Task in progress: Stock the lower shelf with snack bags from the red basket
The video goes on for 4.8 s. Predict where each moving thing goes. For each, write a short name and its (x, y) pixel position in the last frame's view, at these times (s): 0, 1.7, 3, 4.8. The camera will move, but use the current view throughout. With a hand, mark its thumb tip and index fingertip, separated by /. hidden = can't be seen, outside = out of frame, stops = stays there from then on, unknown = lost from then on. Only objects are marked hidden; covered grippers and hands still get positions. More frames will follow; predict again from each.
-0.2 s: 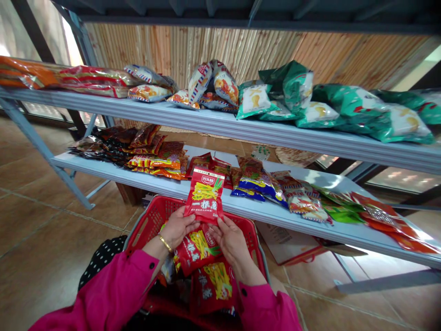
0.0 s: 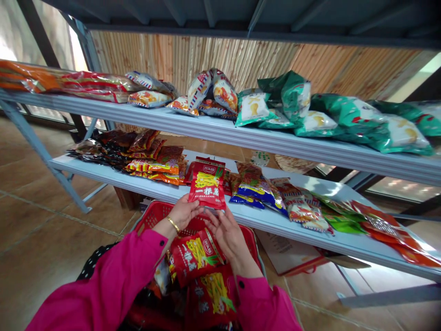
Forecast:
red snack bag with yellow sticks picture: (207, 184) (218, 173) (215, 175) (215, 175)
red snack bag with yellow sticks picture: (196, 255) (196, 255) (192, 256) (198, 246)
left hand: (201, 202)/(199, 196) (213, 185)/(212, 179) (181, 245)/(179, 244) (173, 239)/(179, 240)
right hand: (219, 212)/(221, 205) (214, 211)/(214, 207) (211, 252)/(211, 253) (219, 235)/(216, 234)

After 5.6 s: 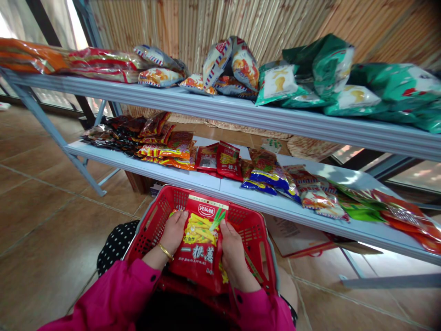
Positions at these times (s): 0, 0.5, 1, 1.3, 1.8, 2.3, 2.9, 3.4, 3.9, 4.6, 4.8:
red snack bag with yellow sticks picture: (201, 241) (199, 244) (198, 249) (202, 247) (201, 253) (200, 259) (202, 235) (200, 229) (201, 220) (201, 212) (202, 211)
left hand: (190, 213)/(191, 218) (188, 208)/(189, 215) (190, 209)/(194, 215) (190, 209)/(196, 213) (199, 219)/(201, 217) (192, 208)/(196, 213) (200, 227)/(201, 220) (197, 222)/(197, 218) (198, 222)/(199, 214) (198, 228)/(196, 216) (199, 228)/(198, 215)

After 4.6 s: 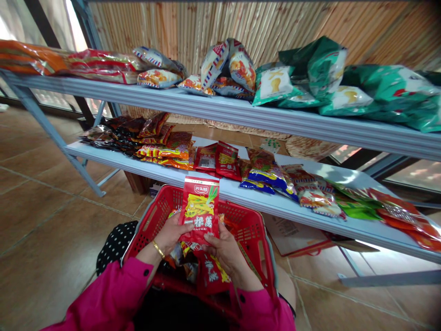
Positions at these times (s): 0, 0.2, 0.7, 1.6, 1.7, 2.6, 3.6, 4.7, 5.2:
red snack bag with yellow sticks picture: (200, 211) (201, 210) (207, 207) (205, 208) (205, 212) (208, 221) (212, 218) (208, 206) (205, 201)
left hand: (196, 227)/(195, 215) (197, 227)/(197, 214) (197, 232)/(195, 218) (192, 214)/(195, 211) (193, 216)/(195, 213) (195, 217)/(198, 217) (200, 231)/(200, 220) (197, 226)/(193, 217) (194, 224)/(192, 214)
right hand: (204, 234)/(207, 219) (204, 234)/(208, 220) (209, 232)/(213, 220) (209, 232)/(211, 219) (213, 226)/(212, 219) (221, 221)/(220, 219) (225, 220)/(222, 219) (217, 223)/(217, 219) (212, 229)/(216, 218)

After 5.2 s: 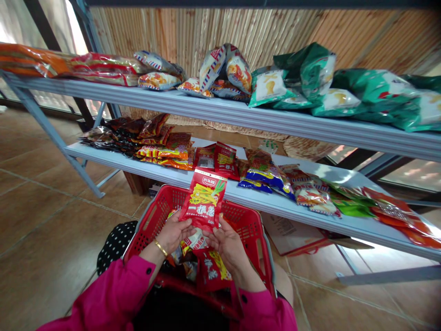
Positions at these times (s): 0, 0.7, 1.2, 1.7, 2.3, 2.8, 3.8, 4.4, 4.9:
red snack bag with yellow sticks picture: (204, 200) (206, 197) (206, 193) (205, 169) (204, 154) stops
red snack bag with yellow sticks picture: (215, 269) (215, 269) (215, 269) (215, 269) (215, 269) (215, 269) (215, 269) (218, 256) (219, 260)
left hand: (194, 221)/(192, 212) (196, 218)/(193, 212) (197, 212)/(193, 208) (199, 185)/(196, 183) (202, 162)/(199, 163) (203, 164)/(206, 165) (201, 206)/(203, 203) (187, 237)/(188, 234) (200, 241)/(201, 241)
right hand: (211, 227)/(215, 216) (214, 224)/(217, 215) (213, 218)/(216, 210) (212, 190)/(215, 182) (211, 164)/(215, 160) (213, 169)/(215, 165) (211, 201)/(210, 198) (220, 274)/(209, 244) (220, 284)/(210, 249)

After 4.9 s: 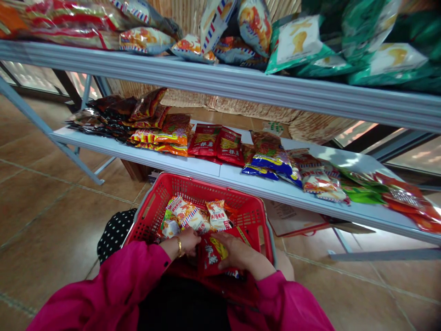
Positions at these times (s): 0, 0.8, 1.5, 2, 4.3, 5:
red snack bag with yellow sticks picture: (222, 252) (214, 233) (214, 211) (222, 217) (202, 249) (204, 226)
left hand: (201, 229)/(202, 229) (202, 227)/(198, 221) (193, 215)/(191, 210) (201, 233)/(196, 214) (188, 200)/(191, 203) (198, 217)/(198, 211)
right hand: (222, 271)/(212, 236) (223, 230)/(222, 219) (232, 209)/(227, 208) (242, 205)/(238, 204) (221, 213)/(218, 212) (219, 217)/(219, 217)

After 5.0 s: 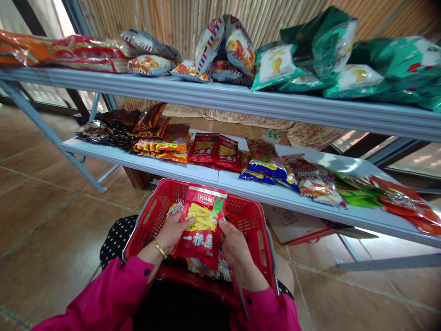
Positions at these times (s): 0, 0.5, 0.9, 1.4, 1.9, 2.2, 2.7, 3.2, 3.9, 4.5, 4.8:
red snack bag with yellow sticks picture: (201, 225) (197, 218) (199, 220) (202, 222) (202, 216) (212, 209) (213, 208) (211, 211) (207, 213) (211, 212) (212, 215)
left hand: (197, 219)/(197, 215) (193, 213)/(193, 209) (194, 216)/(194, 211) (196, 218)/(195, 212) (193, 210)/(195, 208) (191, 216)/(195, 220) (192, 217)/(195, 220) (191, 212)/(197, 217) (201, 227)/(201, 213) (204, 227)/(204, 212) (205, 228)/(205, 215)
right hand: (217, 220)/(217, 220) (214, 223)/(215, 226) (215, 222)/(216, 223) (219, 220)/(219, 222) (218, 220)/(216, 218) (226, 218)/(222, 218) (228, 218)/(225, 217) (227, 218)/(222, 219) (223, 216)/(220, 216) (227, 209)/(228, 211) (227, 208)/(228, 210)

